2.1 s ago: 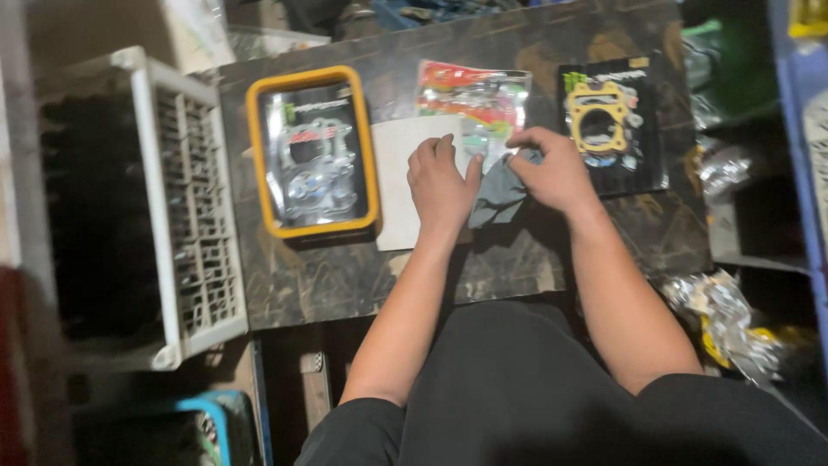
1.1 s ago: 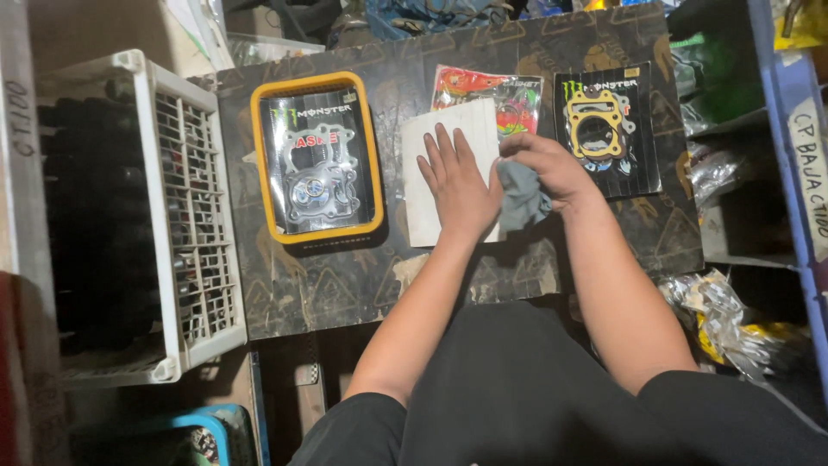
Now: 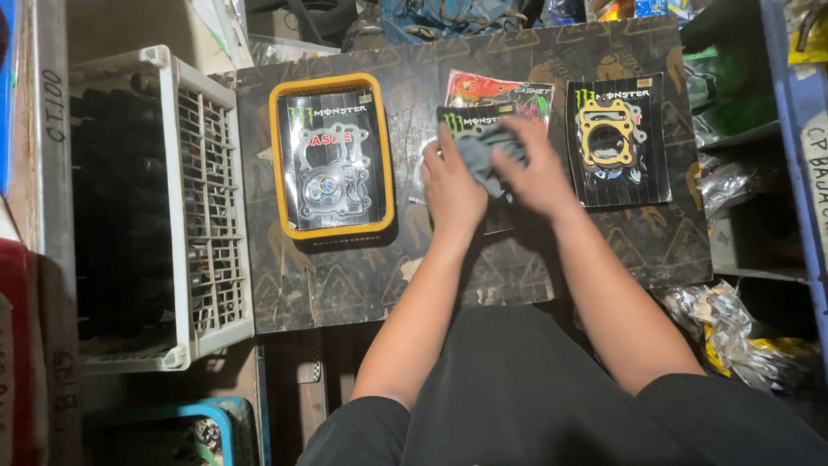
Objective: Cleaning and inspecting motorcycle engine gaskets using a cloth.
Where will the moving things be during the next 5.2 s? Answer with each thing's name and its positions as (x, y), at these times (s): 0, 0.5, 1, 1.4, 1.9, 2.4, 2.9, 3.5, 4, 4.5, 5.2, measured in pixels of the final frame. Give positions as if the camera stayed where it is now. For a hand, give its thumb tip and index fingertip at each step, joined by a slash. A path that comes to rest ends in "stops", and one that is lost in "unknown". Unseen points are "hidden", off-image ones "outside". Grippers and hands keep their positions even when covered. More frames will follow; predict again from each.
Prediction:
gray-blue cleaning cloth: (489, 155) (499, 124) (512, 125) (507, 148) (497, 142) (505, 122) (513, 120) (481, 134) (519, 129) (515, 134) (519, 150)
left hand: (460, 176)/(442, 123) (468, 182)/(449, 148) (465, 181)/(446, 149) (470, 185)/(449, 150) (474, 190)/(451, 153) stops
right hand: (489, 152)/(502, 122) (489, 150)/(483, 128) (496, 146)/(492, 119) (479, 183)/(472, 147) (479, 174)/(471, 139) (498, 154)/(491, 120) (496, 152)/(499, 119) (466, 148)/(448, 132) (496, 146)/(495, 122) (501, 158)/(496, 136) (505, 175)/(511, 157)

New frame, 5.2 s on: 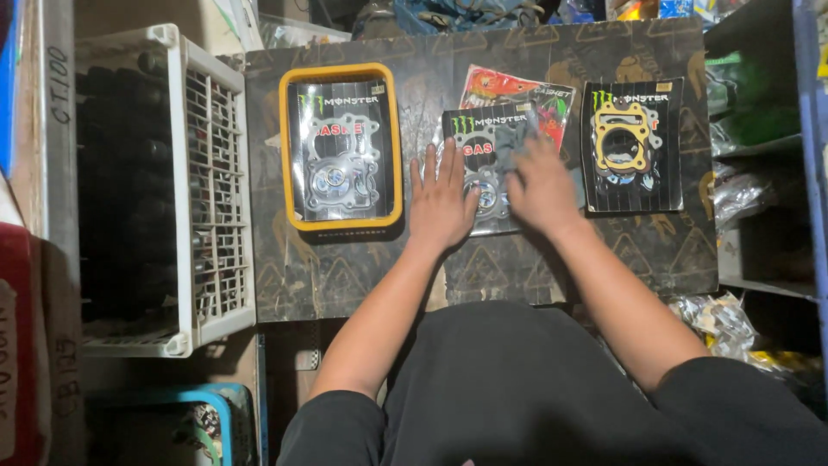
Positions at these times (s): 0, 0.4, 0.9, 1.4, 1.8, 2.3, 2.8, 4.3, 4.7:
gray-blue cleaning cloth: (523, 150) (516, 178) (524, 149) (508, 161) (502, 158) (504, 169) (503, 165) (512, 162) (515, 166)
left hand: (478, 191)/(458, 150) (477, 195)/(460, 149) (480, 195)/(460, 151) (480, 194)/(459, 150) (479, 195)/(458, 155) (476, 200)/(458, 149) (479, 196)/(460, 152) (493, 222)/(463, 150) (493, 222)/(461, 148)
right hand: (507, 175)/(514, 157) (493, 197)/(498, 190) (507, 166)/(515, 166) (495, 184)/(485, 162) (482, 167)/(492, 159) (520, 207)/(494, 170) (485, 180)/(496, 130) (522, 173)/(513, 149) (519, 181)/(520, 156)

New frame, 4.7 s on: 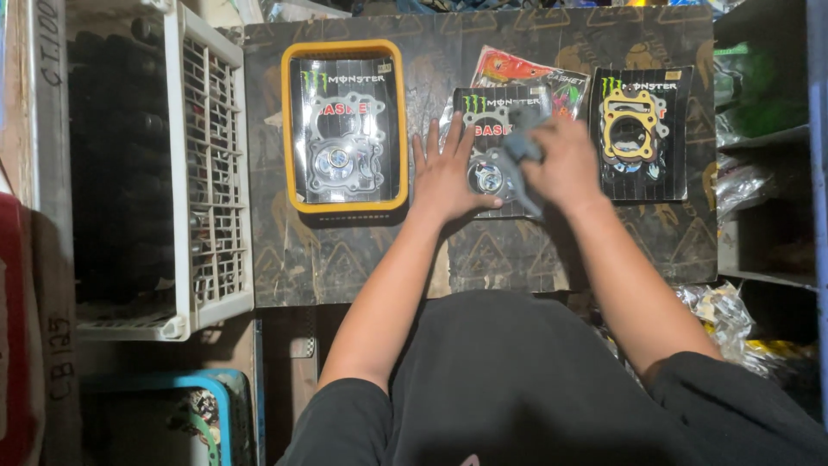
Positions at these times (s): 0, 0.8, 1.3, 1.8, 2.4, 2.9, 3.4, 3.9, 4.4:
gray-blue cleaning cloth: (524, 149) (517, 181) (511, 163) (514, 200) (500, 164) (506, 191) (529, 167) (531, 169) (542, 158)
left hand: (500, 206)/(469, 128) (501, 206)/(475, 123) (499, 207)/(475, 123) (495, 211)/(461, 122) (498, 209)/(460, 122) (497, 210)/(461, 122) (498, 208)/(476, 125) (489, 173)/(482, 142) (462, 155)/(468, 130)
right hand: (527, 165)/(530, 139) (518, 183)/(515, 164) (509, 170)/(514, 149) (515, 198)/(513, 179) (500, 176)/(500, 158) (499, 186)/(495, 168) (532, 167)/(545, 147) (540, 162)/(555, 143) (549, 151)/(569, 136)

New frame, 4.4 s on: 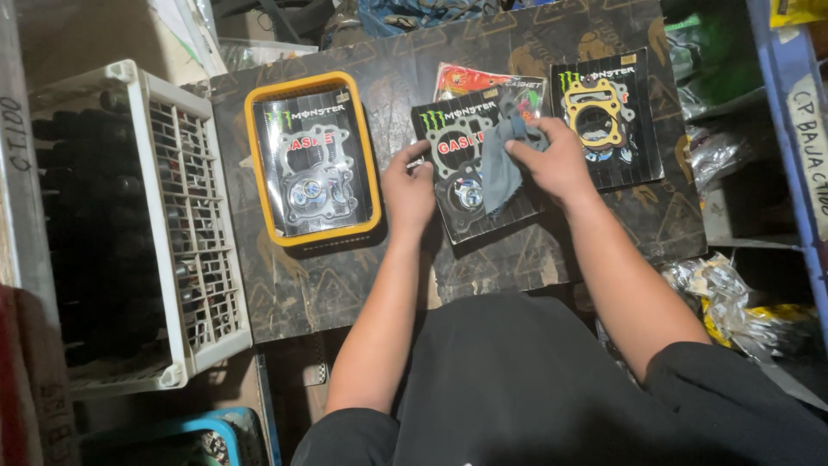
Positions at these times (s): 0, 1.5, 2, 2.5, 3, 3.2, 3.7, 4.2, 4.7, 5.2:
gray-blue cleaning cloth: (505, 158) (645, 119) (624, 126) (550, 138) (477, 155) (477, 158) (484, 155) (472, 177) (466, 150) (495, 184)
black Monster gasket pack with white back: (470, 164) (604, 119) (599, 109) (610, 113) stops
colorful Anti-Stick gasket pack: (492, 93) (492, 93) (492, 93) (491, 136) (497, 133) (491, 134) stops
left hand: (426, 169)/(427, 145) (598, 127)/(581, 92) (596, 127)/(574, 85) (527, 142)/(501, 111) (453, 167)/(411, 131) (440, 170)/(406, 134) (454, 170)/(442, 147) (451, 175)/(444, 157) (457, 178)/(445, 158) (464, 182)/(444, 159)
right hand: (508, 150)/(526, 132) (665, 99)/(681, 86) (641, 109)/(659, 89) (562, 123)/(574, 99) (484, 141)/(488, 116) (484, 146)/(489, 121) (488, 144)/(499, 119) (481, 171)/(467, 158) (470, 154)/(461, 138) (495, 172)/(491, 160)

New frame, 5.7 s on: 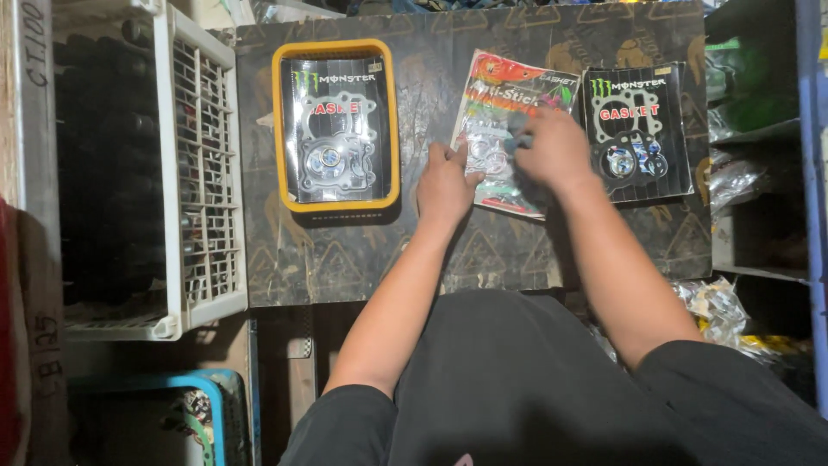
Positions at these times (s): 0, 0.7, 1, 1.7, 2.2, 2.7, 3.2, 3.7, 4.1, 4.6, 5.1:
gray-blue cleaning cloth: (525, 162) (519, 166) (515, 164) (514, 167) (524, 180) (531, 172) (535, 156) (510, 173) (506, 157) (494, 169) (522, 145)
colorful Anti-Stick gasket pack: (511, 135) (513, 136) (512, 136) (515, 138) (515, 138) (515, 143) (515, 142) (516, 139) (501, 140) (495, 137) (493, 143)
left hand: (481, 179)/(464, 150) (480, 181)/(465, 150) (481, 180)/(465, 148) (482, 185)/(462, 152) (484, 185)/(479, 144) (499, 184)/(501, 160) (508, 148)/(485, 125) (478, 168)/(495, 154) (491, 188)/(485, 162) (482, 183)/(478, 176) (499, 188)/(483, 158)
right hand: (518, 153)/(525, 138) (517, 148)/(517, 131) (517, 157)/(515, 137) (516, 166)/(511, 142) (537, 164)/(536, 143) (548, 160)/(547, 140) (553, 144)/(560, 123) (525, 164)/(525, 141) (510, 155)/(511, 132) (502, 174)/(491, 151) (527, 140)/(526, 116)

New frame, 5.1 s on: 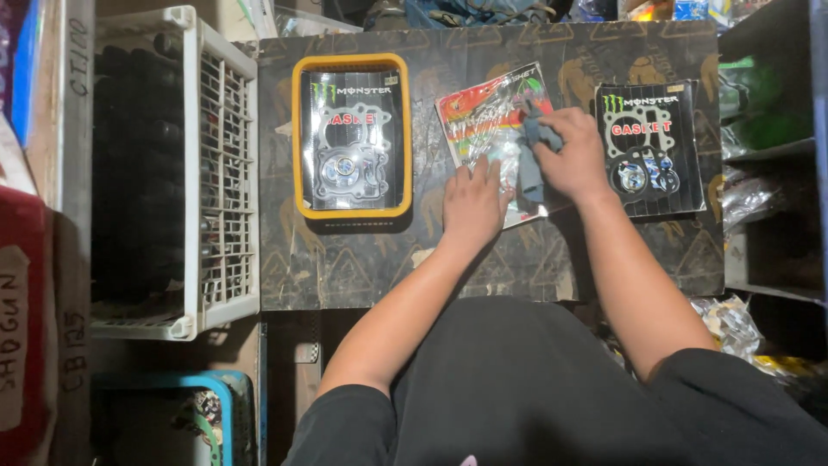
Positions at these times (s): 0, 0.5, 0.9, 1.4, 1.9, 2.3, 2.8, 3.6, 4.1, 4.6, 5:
gray-blue cleaning cloth: (533, 153) (522, 166) (517, 168) (511, 173) (511, 184) (513, 170) (523, 171) (515, 188) stops
left hand: (509, 195)/(494, 165) (499, 188)/(484, 164) (498, 182)/(478, 155) (494, 180)/(476, 157) (494, 183)/(477, 158) (494, 182)/(476, 158) (496, 186)/(475, 159) stops
right hand: (538, 148)/(538, 125) (526, 160)/(524, 136) (520, 163)/(521, 139) (515, 163)/(510, 145) (513, 174)/(509, 158) (518, 165)/(520, 147) (527, 163)/(526, 146) (518, 189)/(511, 173) (523, 169)/(528, 153) (525, 175)/(535, 160) (521, 179)/(528, 161)

